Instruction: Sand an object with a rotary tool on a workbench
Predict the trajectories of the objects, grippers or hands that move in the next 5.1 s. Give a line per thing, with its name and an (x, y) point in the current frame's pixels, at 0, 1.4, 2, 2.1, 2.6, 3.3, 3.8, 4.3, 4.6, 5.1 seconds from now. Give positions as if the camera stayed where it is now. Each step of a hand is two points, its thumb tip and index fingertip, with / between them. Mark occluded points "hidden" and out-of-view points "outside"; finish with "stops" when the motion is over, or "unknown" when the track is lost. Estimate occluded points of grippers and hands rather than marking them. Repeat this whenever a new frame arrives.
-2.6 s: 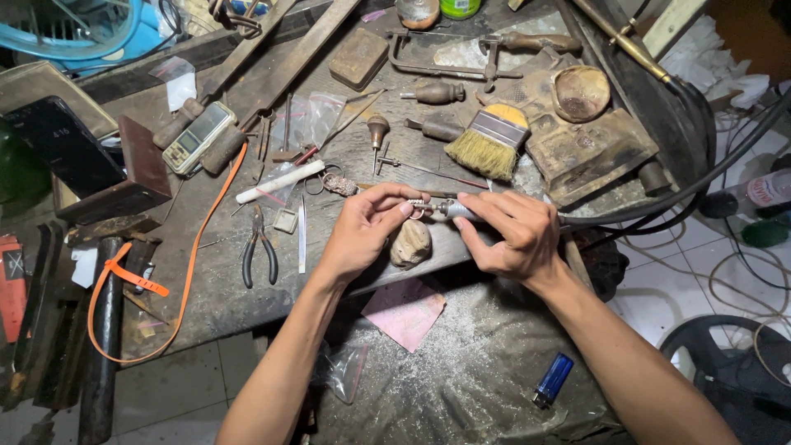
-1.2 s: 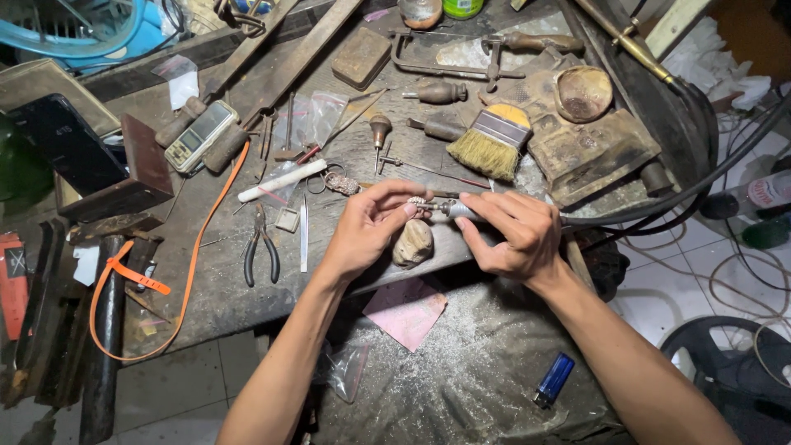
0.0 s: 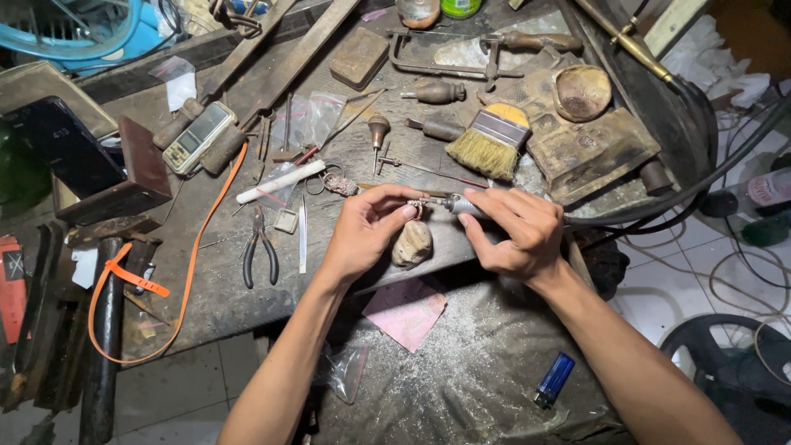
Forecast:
small ornate metal ring: (417, 208) (418, 206) (417, 208) (417, 208) (419, 207) (407, 201) stops
left hand: (415, 206)/(420, 188) (416, 210)/(418, 191) (416, 208)/(419, 189) (417, 209)/(420, 191) (418, 209)/(419, 189) (407, 203)/(405, 185) (394, 191)/(399, 176) (414, 211)/(391, 165) (412, 209)/(391, 167) (413, 210)/(403, 178)

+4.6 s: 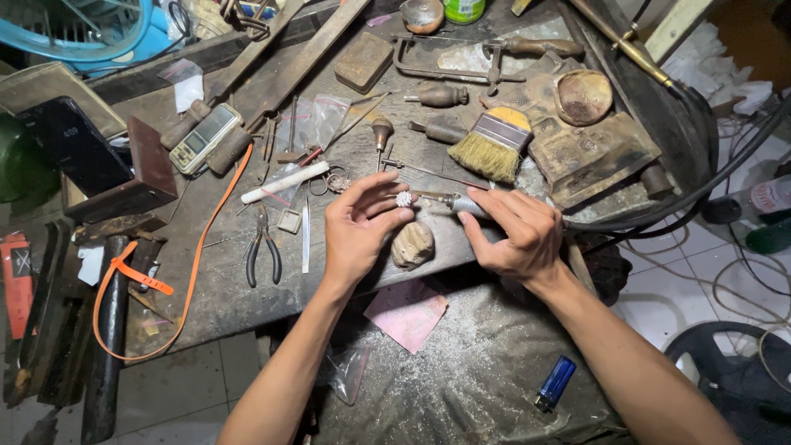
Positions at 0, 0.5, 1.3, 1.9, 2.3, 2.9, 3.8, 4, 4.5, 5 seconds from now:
gray rotary tool handpiece: (470, 205) (466, 209) (455, 213) (457, 213) stops
left hand: (413, 212)/(393, 170) (414, 212)/(404, 181) (416, 211)/(415, 183) stops
right hand: (458, 208)/(466, 193) (458, 213)/(460, 199) (453, 219)/(452, 206) (452, 217)/(453, 203) stops

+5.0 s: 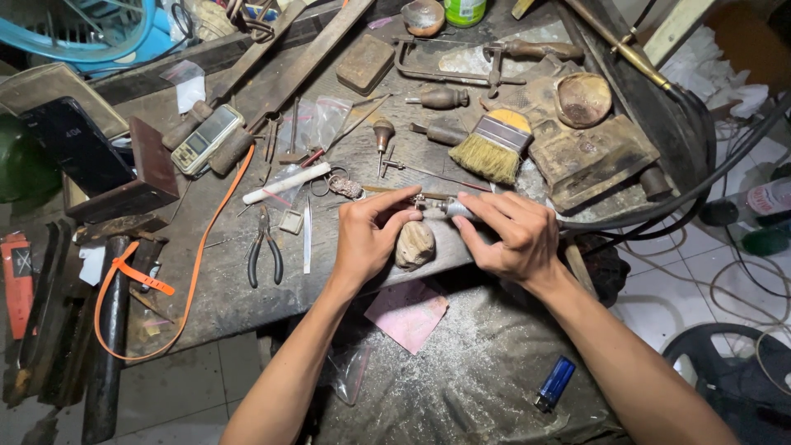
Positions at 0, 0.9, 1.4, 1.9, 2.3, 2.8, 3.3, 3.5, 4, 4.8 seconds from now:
small ornate metal ring: (419, 201) (416, 207) (423, 213) (421, 215) (422, 212) (420, 215) (422, 212) (421, 212) (421, 209) (383, 207)
left hand: (420, 211)/(420, 184) (409, 200)/(412, 199) (416, 208)/(413, 195) (416, 209)/(413, 194) (417, 210)/(415, 196) (416, 211)/(416, 200) (419, 212)/(417, 198) (418, 212)/(416, 195) (419, 212)/(415, 192) (375, 202)/(375, 188)

